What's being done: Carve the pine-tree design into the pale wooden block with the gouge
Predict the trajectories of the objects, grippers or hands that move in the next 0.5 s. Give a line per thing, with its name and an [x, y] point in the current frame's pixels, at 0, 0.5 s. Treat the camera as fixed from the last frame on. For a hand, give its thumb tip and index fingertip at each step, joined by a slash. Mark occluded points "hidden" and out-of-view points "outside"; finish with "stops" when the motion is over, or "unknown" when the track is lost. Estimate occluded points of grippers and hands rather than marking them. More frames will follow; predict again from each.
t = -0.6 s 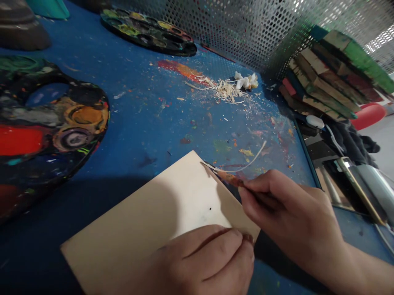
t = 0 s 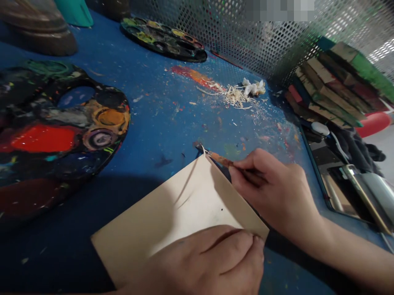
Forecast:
wooden-handled gouge: [223, 161] [265, 128]
left hand: [253, 288]/[261, 262] outside/[261, 261]
right hand: [233, 170]/[240, 181] [259, 152]/[261, 132]

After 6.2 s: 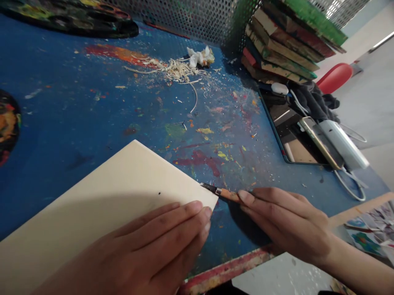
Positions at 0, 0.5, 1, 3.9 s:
wooden-handled gouge: [228, 195] [223, 192] [227, 193] [206, 180]
right hand: [250, 204]/[236, 203] [247, 209]/[234, 200] [243, 203]/[234, 195] [223, 184]/[214, 182]

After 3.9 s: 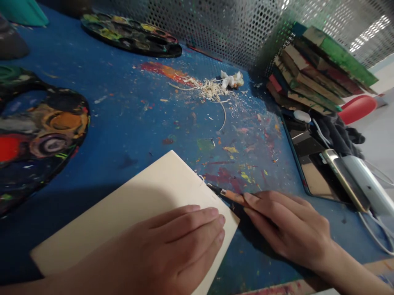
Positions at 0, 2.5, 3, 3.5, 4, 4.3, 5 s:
pale wooden block: [142, 225] [147, 234] stops
wooden-handled gouge: [233, 197] [230, 204] [230, 199] [232, 199] [229, 202] [225, 200] [216, 191]
left hand: outside/[228, 242] [213, 289]/[228, 249] unknown
right hand: [249, 205]/[241, 201] [257, 216]/[243, 214] [267, 208]/[247, 209] [272, 204]/[251, 209] [262, 220]/[242, 212] [258, 222]/[239, 212] [247, 220]/[228, 200]

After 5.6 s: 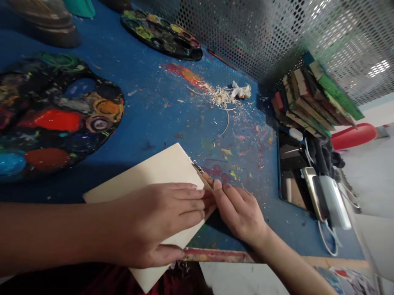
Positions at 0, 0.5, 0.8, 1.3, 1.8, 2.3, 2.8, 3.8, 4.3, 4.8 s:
pale wooden block: [154, 205] [155, 204] [159, 205] [159, 205] [157, 205] [158, 205] [236, 60] [229, 98] [128, 170] [119, 107]
wooden-handled gouge: [206, 177] [204, 176] [204, 176] [186, 160] [251, 143] [251, 146] [270, 140] [283, 136] [251, 212] [198, 198]
left hand: [190, 249]/[213, 216] [191, 252]/[211, 218] [181, 281]/[221, 219] [182, 278]/[221, 218] [185, 280]/[221, 219] [137, 261]/[182, 222] [238, 58]/[219, 55] [247, 106]/[232, 100] [169, 77]/[180, 109] unknown
right hand: [219, 197]/[212, 183] [215, 190]/[203, 178] [211, 183]/[203, 179] [197, 174]/[189, 167] [249, 150]/[247, 141] [248, 150]/[244, 141] [265, 142]/[263, 135] [276, 138]/[276, 135] [231, 207]/[229, 190] [187, 174]/[179, 171]

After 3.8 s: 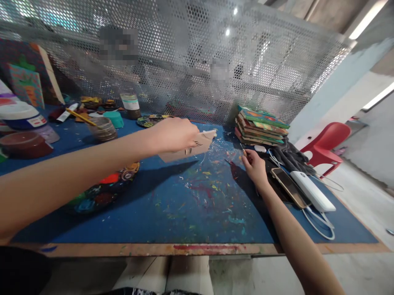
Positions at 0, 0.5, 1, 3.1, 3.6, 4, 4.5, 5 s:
pale wooden block: [188, 146] [149, 187] [147, 161] [169, 223] stops
wooden-handled gouge: [244, 152] [227, 207] [187, 201] hidden hidden [212, 181] [209, 195] [206, 199]
left hand: [196, 146]/[191, 146] [161, 149]/[169, 157] [150, 132]/[160, 139] [139, 278]/[166, 243] [144, 267]/[167, 241] unknown
right hand: [239, 155]/[241, 154] [210, 204]/[214, 199] [179, 189]/[175, 190] unknown

